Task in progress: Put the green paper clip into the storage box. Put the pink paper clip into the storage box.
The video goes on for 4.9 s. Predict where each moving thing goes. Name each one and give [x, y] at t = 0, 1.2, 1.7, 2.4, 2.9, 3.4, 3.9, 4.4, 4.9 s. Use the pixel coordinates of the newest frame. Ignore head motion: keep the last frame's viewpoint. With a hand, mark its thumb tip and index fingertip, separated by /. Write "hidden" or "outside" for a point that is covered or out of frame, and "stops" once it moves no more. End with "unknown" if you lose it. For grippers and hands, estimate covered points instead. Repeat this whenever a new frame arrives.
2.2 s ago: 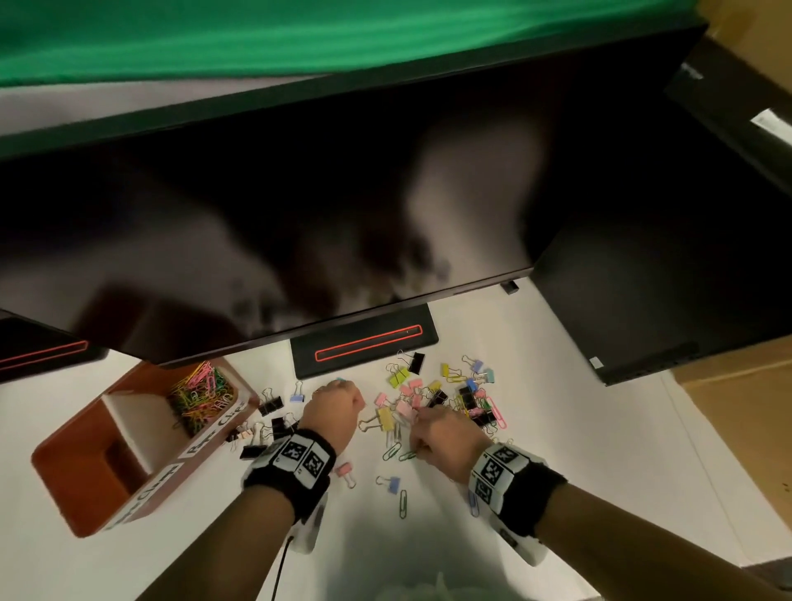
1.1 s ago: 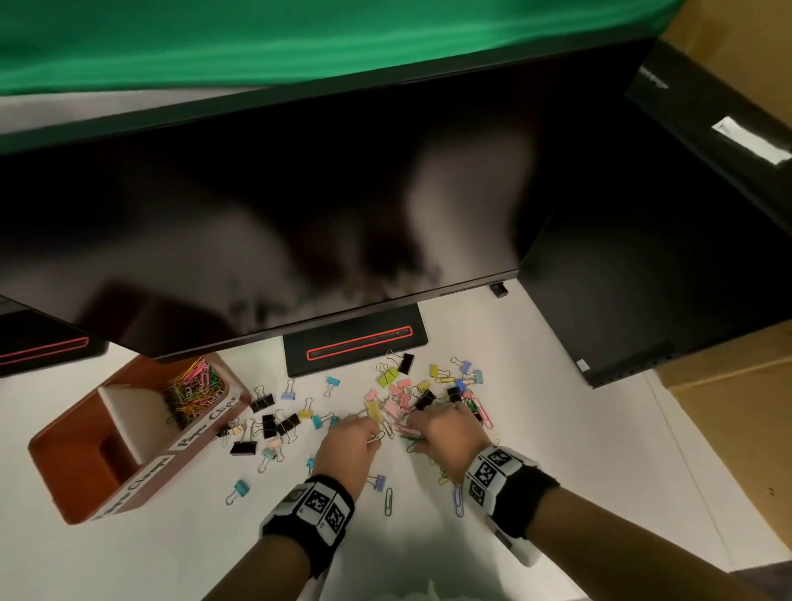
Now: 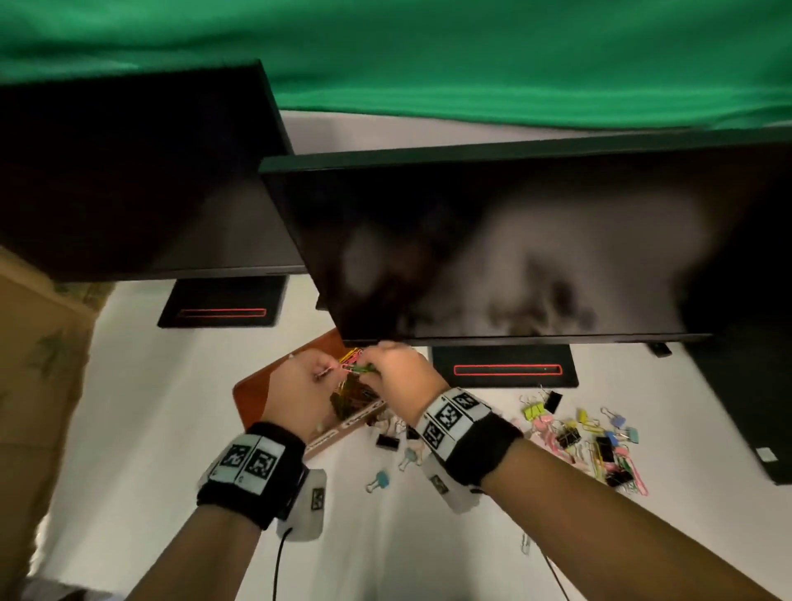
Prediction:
pink paper clip: hidden [546, 457] [546, 457] [543, 473] [587, 469] hidden hidden hidden hidden
left hand: [339, 372]/[342, 373] [527, 442]/[524, 429] [529, 483]/[538, 460] [506, 459]/[510, 457] [513, 458]/[516, 427] [484, 450]/[485, 430] [511, 434]/[506, 434] [495, 441]/[500, 440] [489, 480]/[491, 478]
right hand: [364, 376]/[358, 363] [567, 465]/[556, 456] [583, 467]/[572, 464] [555, 465]/[550, 462] [587, 465]/[582, 464] [574, 461]/[566, 460] [574, 459]/[563, 457] [575, 461]/[570, 460] [577, 474]/[566, 470]

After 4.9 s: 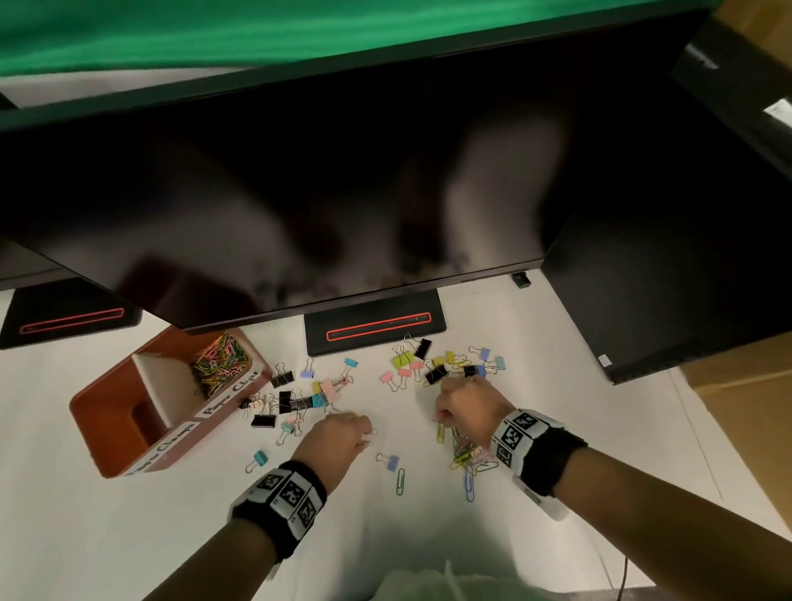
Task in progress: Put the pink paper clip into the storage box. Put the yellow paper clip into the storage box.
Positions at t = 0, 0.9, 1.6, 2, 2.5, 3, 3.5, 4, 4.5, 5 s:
white paper clip: [368, 442] [379, 438] [157, 373] [217, 386] hidden hidden hidden hidden hidden hidden
left hand: [363, 435]/[368, 433] [363, 429]/[372, 426] [166, 374]/[166, 371] [225, 385]/[235, 364] [441, 382]/[448, 354] [421, 377]/[429, 367] [462, 397]/[453, 356] [435, 383]/[441, 378] [437, 379]/[436, 367] [432, 378]/[434, 375]
right hand: [445, 412]/[439, 410] [443, 419]/[442, 411] [215, 368]/[220, 369] [263, 381]/[255, 364] [482, 369]/[478, 354] [465, 383]/[454, 369] [475, 369]/[466, 359] [484, 356]/[479, 345] [472, 359]/[465, 352] [463, 361]/[457, 365]

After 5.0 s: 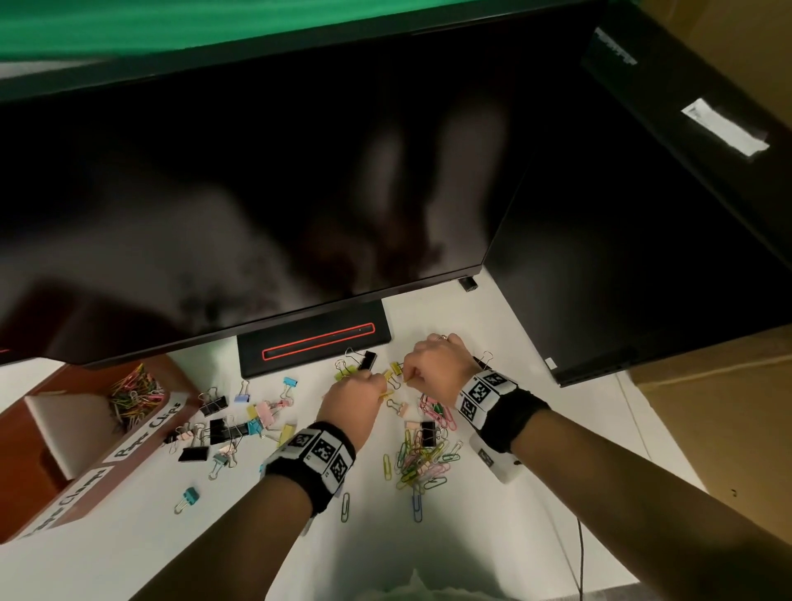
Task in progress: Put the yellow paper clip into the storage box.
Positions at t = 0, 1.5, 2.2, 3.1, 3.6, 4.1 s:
yellow paper clip: hidden hidden [367, 443] [54, 411] hidden hidden
pink paper clip: hidden [419, 397] [425, 396] [82, 386] hidden hidden
left hand: [376, 393]/[380, 390] [384, 438]/[387, 435] [368, 444]/[370, 449] [80, 414]/[72, 400] [241, 425]/[245, 406] [404, 386]/[394, 387]
right hand: [407, 374]/[402, 378] [438, 405]/[434, 400] [424, 400]/[425, 393] [75, 401]/[81, 382] [344, 398]/[345, 382] [413, 388]/[428, 377]

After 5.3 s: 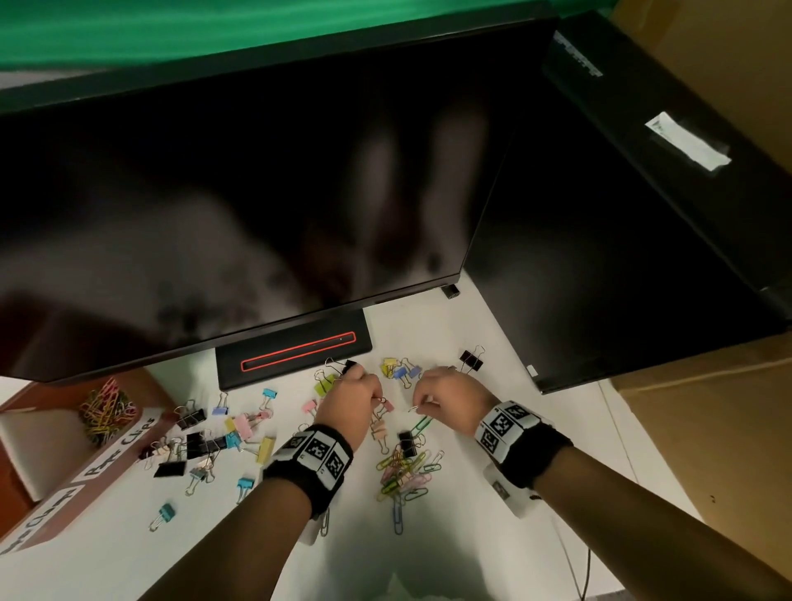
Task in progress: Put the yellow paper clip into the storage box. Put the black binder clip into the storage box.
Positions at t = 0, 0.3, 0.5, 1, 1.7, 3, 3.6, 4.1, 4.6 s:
bunch of yellow and pink paper clips: hidden hidden hidden [396, 475] [381, 463] outside [47, 445] hidden hidden
bunch of pale paper clips: hidden hidden hidden [442, 441] [416, 454] [25, 415] hidden hidden hidden
left hand: [373, 394]/[378, 390] [371, 395]/[375, 383] [372, 398]/[378, 396] [392, 501]/[396, 466] [372, 468]/[369, 468] outside [36, 460]/[34, 453] [176, 487]/[189, 468] [333, 532]/[331, 499]
right hand: [419, 407]/[414, 404] [424, 427]/[413, 415] [422, 427]/[421, 417] [444, 440]/[438, 433] [421, 458]/[418, 443] [26, 427]/[32, 405] [112, 416]/[116, 394] [247, 422]/[255, 404] [425, 484]/[418, 454]

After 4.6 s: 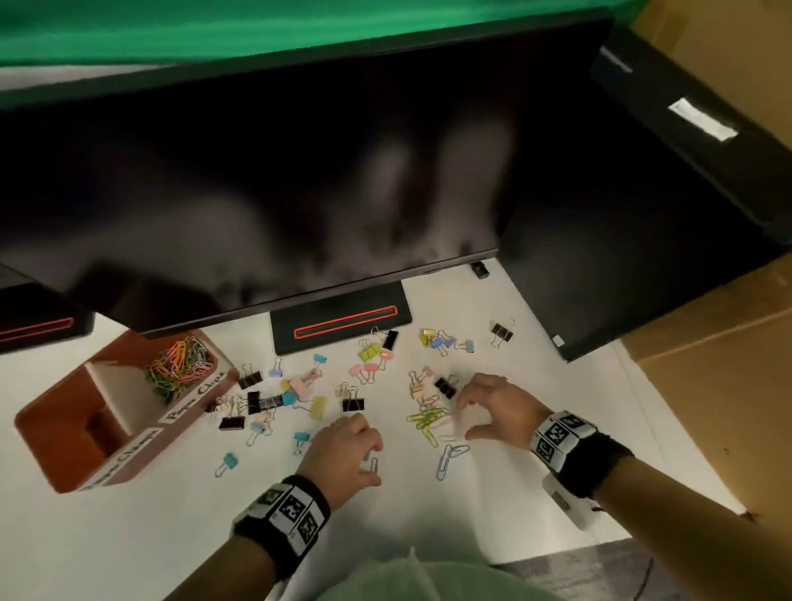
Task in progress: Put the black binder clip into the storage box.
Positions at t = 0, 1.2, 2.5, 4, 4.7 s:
bunch of green, yellow and blue paper clips: [421, 419] [422, 411] [436, 443] [398, 440] [381, 449]
bunch of yellow paper clips: [432, 418] [466, 399] [472, 413] [460, 431] [450, 462]
left hand: [385, 476]/[381, 449] [415, 417]/[415, 412] [430, 446]/[435, 433] [395, 437]/[396, 434] [381, 449]/[381, 450]
right hand: [466, 437]/[458, 411] [460, 404]/[462, 398] [470, 414]/[465, 410] [459, 435]/[453, 427] [460, 460]/[459, 456]

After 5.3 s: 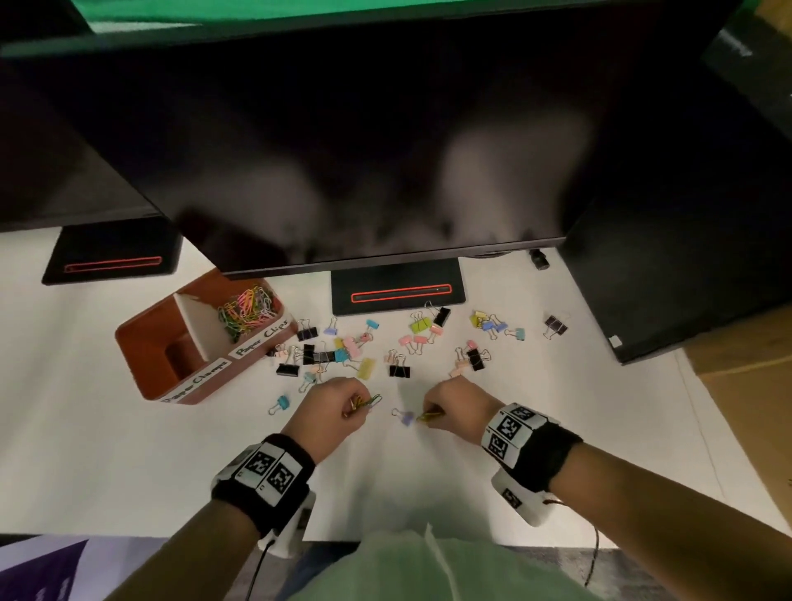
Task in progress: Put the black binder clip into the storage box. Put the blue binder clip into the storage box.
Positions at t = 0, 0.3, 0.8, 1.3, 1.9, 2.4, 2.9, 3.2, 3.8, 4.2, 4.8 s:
bunch of green, yellow and blue paper clips: [368, 403] [236, 331] hidden hidden hidden hidden hidden hidden hidden hidden hidden
bunch of yellow paper clips: [429, 416] [299, 328] hidden hidden hidden hidden hidden hidden hidden hidden hidden
black binder clip: [287, 369] [287, 369] [287, 369] [289, 378] [291, 388] [288, 383] [219, 354] [164, 347] [171, 367] stops
bunch of black binder clips: [314, 356] [314, 356] [314, 356] [317, 363] [320, 371] [321, 369] [295, 358] [181, 332] [176, 348] stops
left hand: [370, 407]/[369, 406] [249, 339]/[243, 343] [222, 329]/[226, 305] [295, 379]/[299, 342] [287, 393]/[288, 385] [281, 387]/[281, 378] [209, 363]/[210, 346] [141, 354]/[145, 336] [280, 420]/[285, 380] [276, 408]/[281, 401] [271, 413]/[271, 409]
right hand: [423, 420]/[429, 418] [296, 334]/[297, 330] [239, 306]/[234, 292] [296, 357]/[292, 331] [310, 371]/[307, 365] [303, 375]/[301, 374] [267, 367]/[264, 366] [145, 349]/[140, 337] [323, 398]/[315, 360] [327, 385]/[324, 374] [318, 372]/[313, 366]

